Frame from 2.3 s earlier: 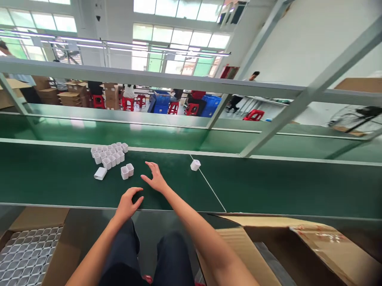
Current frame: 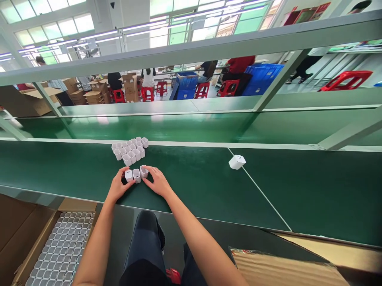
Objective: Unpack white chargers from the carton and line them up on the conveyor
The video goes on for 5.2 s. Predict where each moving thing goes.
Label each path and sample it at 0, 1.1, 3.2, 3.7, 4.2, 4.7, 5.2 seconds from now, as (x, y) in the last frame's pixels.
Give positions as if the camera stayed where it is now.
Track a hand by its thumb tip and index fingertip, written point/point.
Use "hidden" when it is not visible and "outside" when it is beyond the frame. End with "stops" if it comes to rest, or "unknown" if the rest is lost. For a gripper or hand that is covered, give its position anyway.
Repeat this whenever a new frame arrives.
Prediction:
white charger shell: (129, 176) (121, 172) hidden hidden hidden (190, 191) (190, 191)
pair of white charger shells: (140, 173) (136, 173) hidden hidden (194, 181) stops
row of three white charger shells: hidden hidden outside outside (278, 256) outside outside
left hand: (188, 179)/(183, 168) (178, 165)/(177, 163) unknown

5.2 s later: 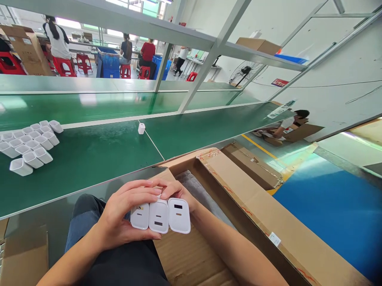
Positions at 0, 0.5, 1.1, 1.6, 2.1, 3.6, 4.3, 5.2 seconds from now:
row of three white charger shells: (159, 216) (156, 223) (153, 221) (151, 212) (76, 239) hidden hidden hidden
cardboard carton flap: (188, 258) (188, 258) (188, 258) (188, 258) (188, 258) (188, 258) (228, 198) (212, 197)
left hand: (218, 242)/(213, 196) (220, 245)/(213, 195) (217, 241)/(210, 193) (216, 227)/(207, 191) (189, 195)/(183, 171) (221, 205)/(232, 191) (265, 238)/(267, 232) (261, 245)/(259, 223)
right hand: (224, 211)/(217, 198) (225, 210)/(216, 198) (223, 210)/(213, 198) (219, 202)/(210, 193) (208, 193)/(203, 182) outside/(316, 267) outside (224, 189)/(212, 177)

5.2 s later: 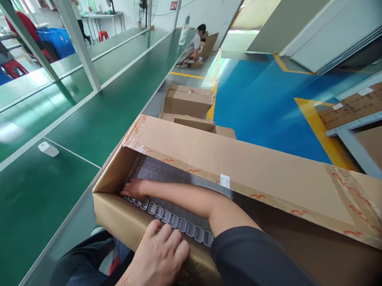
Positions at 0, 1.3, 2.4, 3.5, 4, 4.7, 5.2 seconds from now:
cardboard carton flap: (173, 248) outside stops
left hand: (247, 270)/(231, 246) outside unknown
right hand: (193, 197)/(175, 195) outside unknown

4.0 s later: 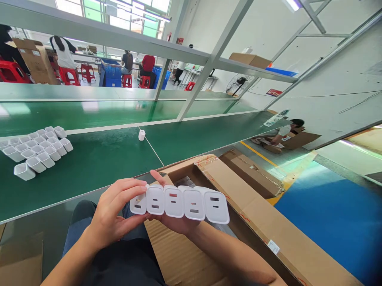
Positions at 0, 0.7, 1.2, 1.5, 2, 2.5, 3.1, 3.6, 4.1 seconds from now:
row of five white charger shells: (175, 202) (179, 197) (175, 188) (174, 189) (167, 194) (145, 216) outside (69, 145) (69, 145)
cardboard carton flap: (179, 256) (179, 256) (179, 256) (179, 256) (179, 256) (179, 256) (179, 256) (179, 256) (214, 229)
left hand: (201, 208)/(201, 187) (207, 206)/(203, 181) (196, 201)/(198, 179) (194, 201)/(197, 180) (194, 201)/(197, 182) (152, 186)/(150, 171) (140, 187)/(138, 194) (137, 188)/(136, 191) (234, 235)/(245, 211)
right hand: (234, 185)/(204, 170) (238, 179)/(204, 169) (233, 177)/(200, 166) (234, 180)/(201, 167) (231, 181)/(201, 168) (197, 189)/(194, 167) (101, 169)/(113, 141) (172, 167)/(168, 154) unknown

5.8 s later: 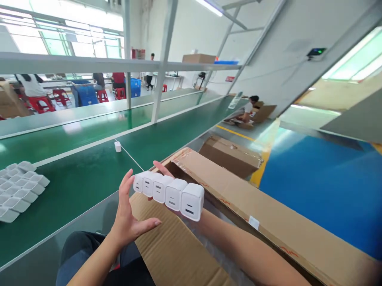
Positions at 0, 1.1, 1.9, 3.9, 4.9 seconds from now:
left hand: (211, 218)/(189, 176) (186, 241)/(169, 209) (184, 233)/(171, 210) (188, 225)/(202, 205) (202, 221)/(196, 196)

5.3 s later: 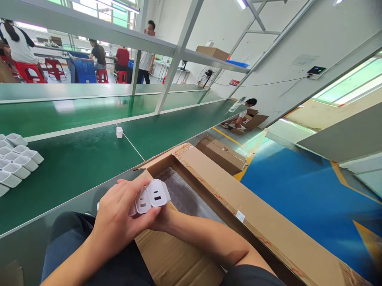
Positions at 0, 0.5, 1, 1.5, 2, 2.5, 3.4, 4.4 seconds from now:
row of white charger shells: hidden (25, 206) outside outside stops
white charger shell: hidden hidden hidden outside (1, 284) outside outside outside
white charger shell: (119, 133) (119, 133) (119, 133) (119, 133) (119, 133) (98, 158) outside outside
left hand: (205, 201)/(202, 181) (146, 181)/(142, 170) (95, 185)/(85, 182) (94, 213)/(90, 200) (124, 222)/(113, 209) (127, 233)/(117, 216) (96, 262)/(81, 239) (112, 262)/(104, 232)
right hand: (204, 194)/(180, 190) (154, 172)/(153, 160) (86, 185)/(98, 161) (98, 216)/(80, 202) (160, 148)/(160, 134) (171, 138)/(172, 131) (128, 231)/(124, 198) (114, 250)/(109, 212)

